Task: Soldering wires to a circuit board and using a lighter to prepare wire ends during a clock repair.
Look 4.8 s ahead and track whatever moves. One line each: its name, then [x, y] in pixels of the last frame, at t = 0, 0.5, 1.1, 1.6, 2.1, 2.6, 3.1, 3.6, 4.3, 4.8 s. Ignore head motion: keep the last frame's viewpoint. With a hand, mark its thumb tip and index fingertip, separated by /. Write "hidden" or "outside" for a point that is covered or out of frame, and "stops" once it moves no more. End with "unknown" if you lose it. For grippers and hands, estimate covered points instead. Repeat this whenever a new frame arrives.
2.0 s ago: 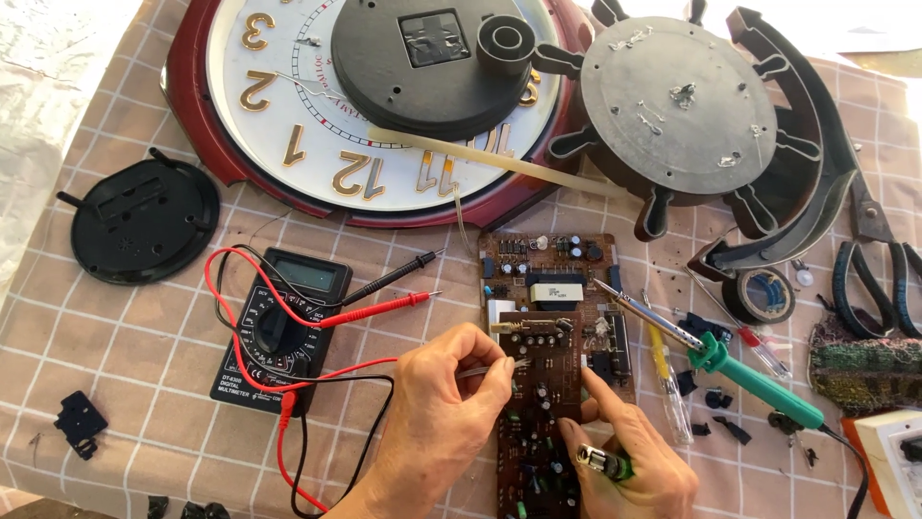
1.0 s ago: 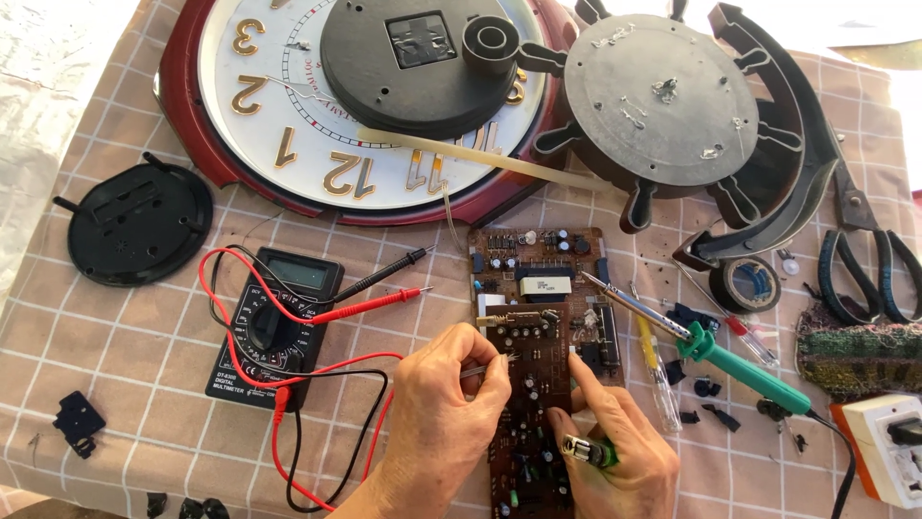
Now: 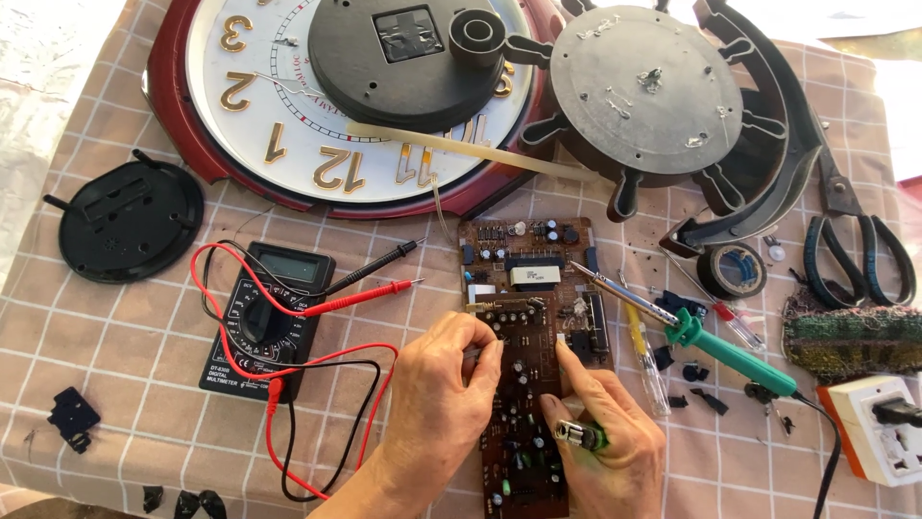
green lighter: [583, 435] [585, 442] [677, 498] outside outside outside outside outside outside [626, 502]
thin whitish wire: [466, 361] [467, 364] [462, 391] [464, 389] [458, 384] [438, 395] [442, 379] [443, 380] [452, 363] [455, 353]
left hand: [494, 344]/[489, 358] [488, 358]/[474, 352] outside/[402, 518] outside [424, 503]/outside [469, 518]/[465, 518] [484, 514]/[485, 495] outside/[479, 517] [495, 480]/[485, 487] [496, 454]/[478, 460]
right hand: [543, 404]/[563, 341] [543, 416]/[569, 350] [616, 459]/[619, 412] [625, 511]/[626, 473] outside/[637, 494] outside/[564, 498] [520, 503]/[513, 495] [507, 503]/[508, 513] [535, 488]/[534, 481] [583, 463]/[597, 430]

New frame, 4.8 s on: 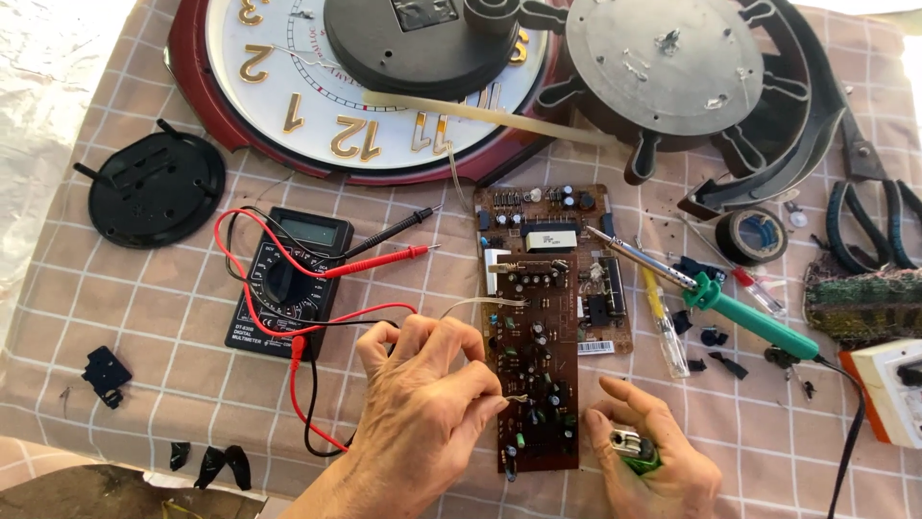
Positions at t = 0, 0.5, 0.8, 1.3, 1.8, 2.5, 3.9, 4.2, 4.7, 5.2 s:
green lighter: [635, 448] [616, 455] [606, 465] [595, 469] [592, 470] [608, 459] [580, 500] [575, 495] [627, 454] [607, 462]
thin whitish wire: [465, 303] [476, 299] [474, 300] [475, 300] [474, 301] [475, 298] [470, 310] [472, 307] [496, 303] [497, 303]
left hand: [506, 398]/[488, 402] [512, 393]/[493, 405] [508, 388]/[494, 402] [514, 391]/[496, 398] [511, 395]/[500, 389] [507, 403]/[495, 399] [513, 438]/[506, 449] [508, 431]/[499, 440] [501, 404]/[489, 418] [502, 395]/[490, 409]
right hand: [593, 413]/[607, 381] [582, 422]/[592, 376] [580, 436]/[583, 374] [576, 446]/[580, 369] [571, 447]/[577, 373] [578, 453]/[591, 372] [532, 445]/[542, 457] [525, 437]/[536, 450] [588, 413]/[605, 377] [577, 418]/[584, 370]

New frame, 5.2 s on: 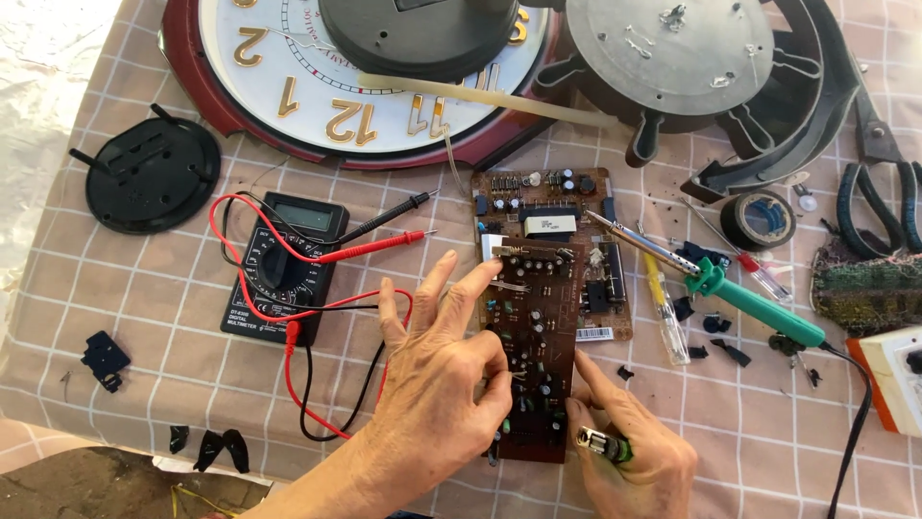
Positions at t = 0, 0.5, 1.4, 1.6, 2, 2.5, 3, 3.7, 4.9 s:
green lighter: [606, 445] [601, 447] [602, 449] [659, 443] [665, 391] [652, 411] stops
green-handled soldering iron: [710, 281] [710, 281] [710, 281] [710, 281] [710, 281] [745, 292] [750, 273] [719, 285] outside
right hand: [577, 402]/[584, 353] [576, 402]/[579, 352] [574, 408]/[594, 356] [606, 415]/[653, 382] [672, 376]/[706, 353] [816, 363]/[854, 318] [886, 333]/[908, 293] [741, 288]/[731, 281] outside

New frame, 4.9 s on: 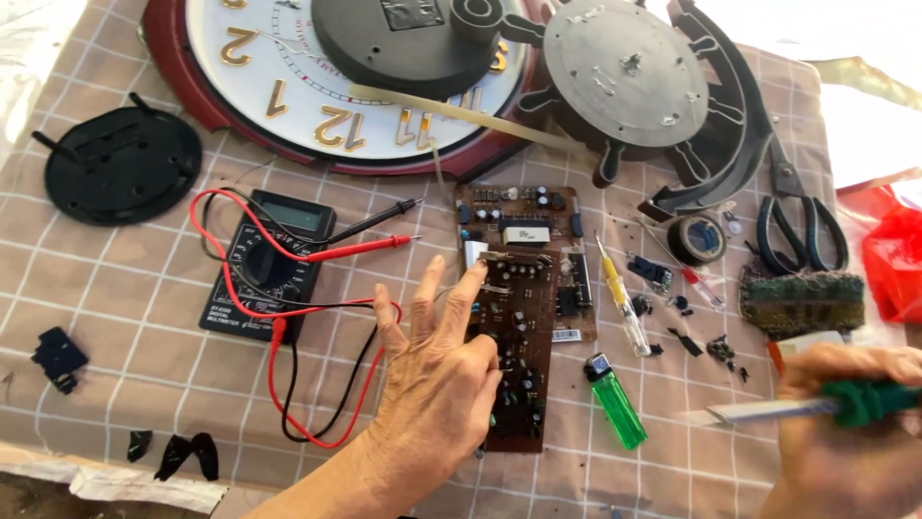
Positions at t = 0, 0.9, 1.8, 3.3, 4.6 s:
green-handled soldering iron: [853, 402] [656, 289] [656, 284] [630, 362] [598, 472]
thin whitish wire: [490, 288] [454, 284] [459, 283] stops
left hand: [494, 378]/[479, 383] [487, 374]/[484, 374] [489, 373]/[490, 368] [486, 379]/[491, 372] [487, 371]/[492, 363]
right hand: [913, 370]/[899, 357] [679, 271]/[678, 259] [664, 262]/[665, 257] [643, 361]/[666, 346] [580, 496]/[574, 512]

